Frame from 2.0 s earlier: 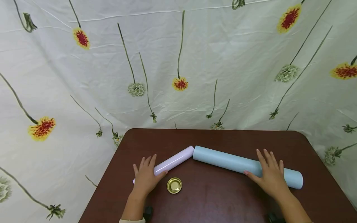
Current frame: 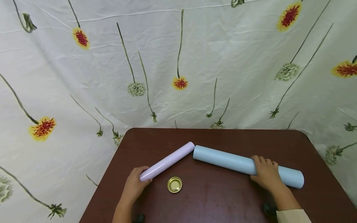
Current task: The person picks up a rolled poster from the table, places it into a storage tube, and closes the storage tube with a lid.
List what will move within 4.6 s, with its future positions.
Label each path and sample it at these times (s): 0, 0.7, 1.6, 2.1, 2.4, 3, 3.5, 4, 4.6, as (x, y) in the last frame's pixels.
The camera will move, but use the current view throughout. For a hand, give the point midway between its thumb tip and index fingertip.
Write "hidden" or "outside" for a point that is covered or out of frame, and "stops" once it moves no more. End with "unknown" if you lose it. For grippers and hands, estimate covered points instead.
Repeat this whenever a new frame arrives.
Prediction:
light blue storage tube: (247, 165) (248, 166) (253, 162) (254, 160) (254, 160) (255, 160) (255, 160) stops
left hand: (143, 173) (141, 167) (134, 163) (133, 163) (133, 164) (134, 163) (135, 163) (132, 162) (131, 160)
right hand: (243, 166) (245, 166) (251, 163) (253, 162) (253, 161) (253, 161) (253, 162) stops

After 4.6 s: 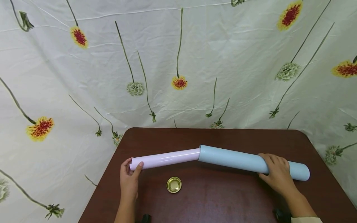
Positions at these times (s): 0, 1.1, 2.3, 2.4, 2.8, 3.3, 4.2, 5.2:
left hand: (130, 160) (130, 158) (131, 157) (131, 156) (131, 156) (132, 156) (134, 156) (137, 156)

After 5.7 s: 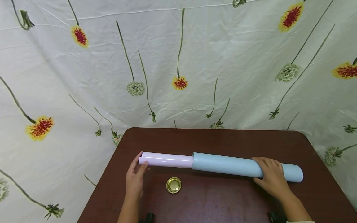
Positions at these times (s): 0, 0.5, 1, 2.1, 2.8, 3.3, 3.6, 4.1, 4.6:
left hand: (138, 156) (139, 156) (140, 156) (144, 157) (146, 157) (148, 158) (148, 158) (150, 158) (151, 158)

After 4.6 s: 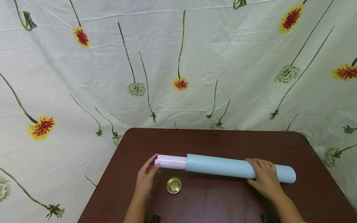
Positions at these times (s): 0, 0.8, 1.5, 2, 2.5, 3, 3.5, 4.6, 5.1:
rolled lavender poster: (171, 162) (173, 163) (174, 164) (176, 166) (177, 167) (178, 167) (180, 167) hidden hidden
left hand: (152, 159) (156, 160) (158, 161) (161, 163) (165, 165) (167, 168) (170, 170) (175, 174) (179, 176)

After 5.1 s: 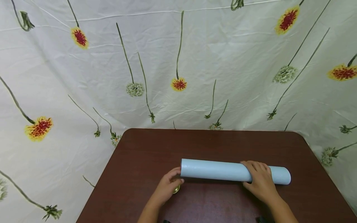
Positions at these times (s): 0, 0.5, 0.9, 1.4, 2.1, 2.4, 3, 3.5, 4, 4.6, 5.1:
round gold metal lid: (176, 188) (176, 188) (176, 188) (176, 188) (172, 186) (172, 184) (172, 178) (173, 173) (175, 169) stops
left hand: (178, 176) (179, 176) (173, 174) (170, 178) (168, 186) (169, 183) (170, 175) (169, 170) (169, 168) stops

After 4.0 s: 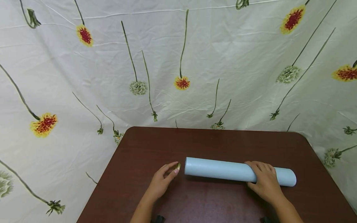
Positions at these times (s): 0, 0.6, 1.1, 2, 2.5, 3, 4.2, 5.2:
light blue storage tube: (240, 172) (239, 172) (237, 173) (234, 174) (230, 175) (229, 175) (227, 176) (217, 167)
left hand: (171, 166) (173, 165) (173, 164) (174, 162) (173, 164) (178, 164) (175, 164) (165, 158)
right hand: (239, 172) (238, 173) (236, 173) (233, 174) (230, 175) (229, 175) (226, 176) (238, 167)

